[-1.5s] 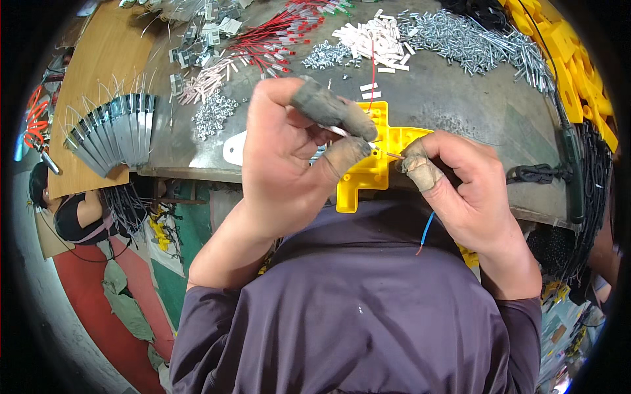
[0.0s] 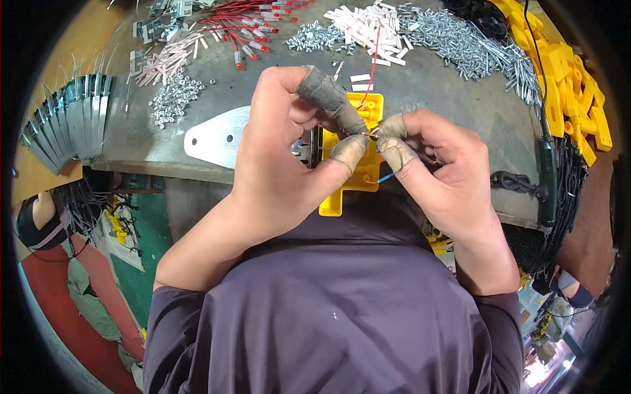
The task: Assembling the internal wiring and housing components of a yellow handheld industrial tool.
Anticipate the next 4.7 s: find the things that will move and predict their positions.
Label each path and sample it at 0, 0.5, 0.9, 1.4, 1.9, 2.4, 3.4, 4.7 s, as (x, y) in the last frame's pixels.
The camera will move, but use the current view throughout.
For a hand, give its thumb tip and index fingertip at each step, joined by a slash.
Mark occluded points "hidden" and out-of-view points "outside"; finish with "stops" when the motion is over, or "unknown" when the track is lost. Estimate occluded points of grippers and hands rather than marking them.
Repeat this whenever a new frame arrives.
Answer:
blue wire: (386, 177) (381, 173) (377, 185) (393, 201) (392, 198) (398, 163) (404, 83) (415, 112)
brown wire: (376, 134) (376, 147) (378, 148) (385, 154) (392, 160) (398, 166) (407, 137) hidden
white-sleeved lead wire: (367, 135) (335, 147) (339, 147) (353, 153) (366, 159) (378, 164) (373, 120) hidden
left hand: (349, 145)/(328, 89) (351, 159)/(344, 105) (350, 152)/(351, 114) (340, 131)/(359, 126) (339, 141)/(355, 127) (341, 160)/(352, 134) (391, 77)/(381, 25) (370, 111)/(385, 75)
right hand: (391, 152)/(386, 140) (388, 150)/(390, 140) (395, 161)/(390, 149) (389, 158)/(395, 136) (388, 153)/(380, 135) (409, 155)/(406, 128) (403, 92)/(412, 44) (432, 110)/(425, 92)

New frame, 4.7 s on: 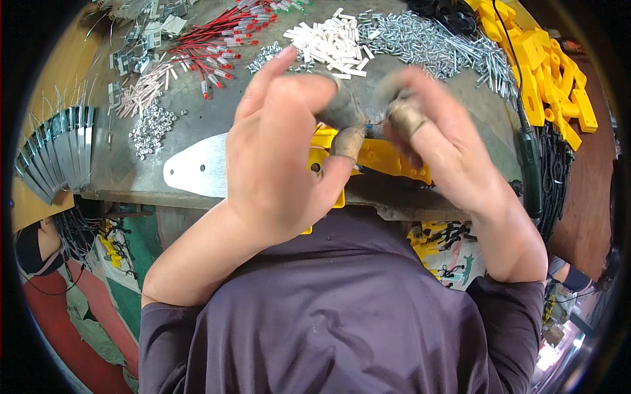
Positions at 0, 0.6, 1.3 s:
left hand: (327, 130)/(329, 97) (342, 134)/(326, 78) (345, 135)/(326, 73)
right hand: (391, 121)/(382, 104) (405, 106)/(409, 95) (393, 114)/(400, 102)

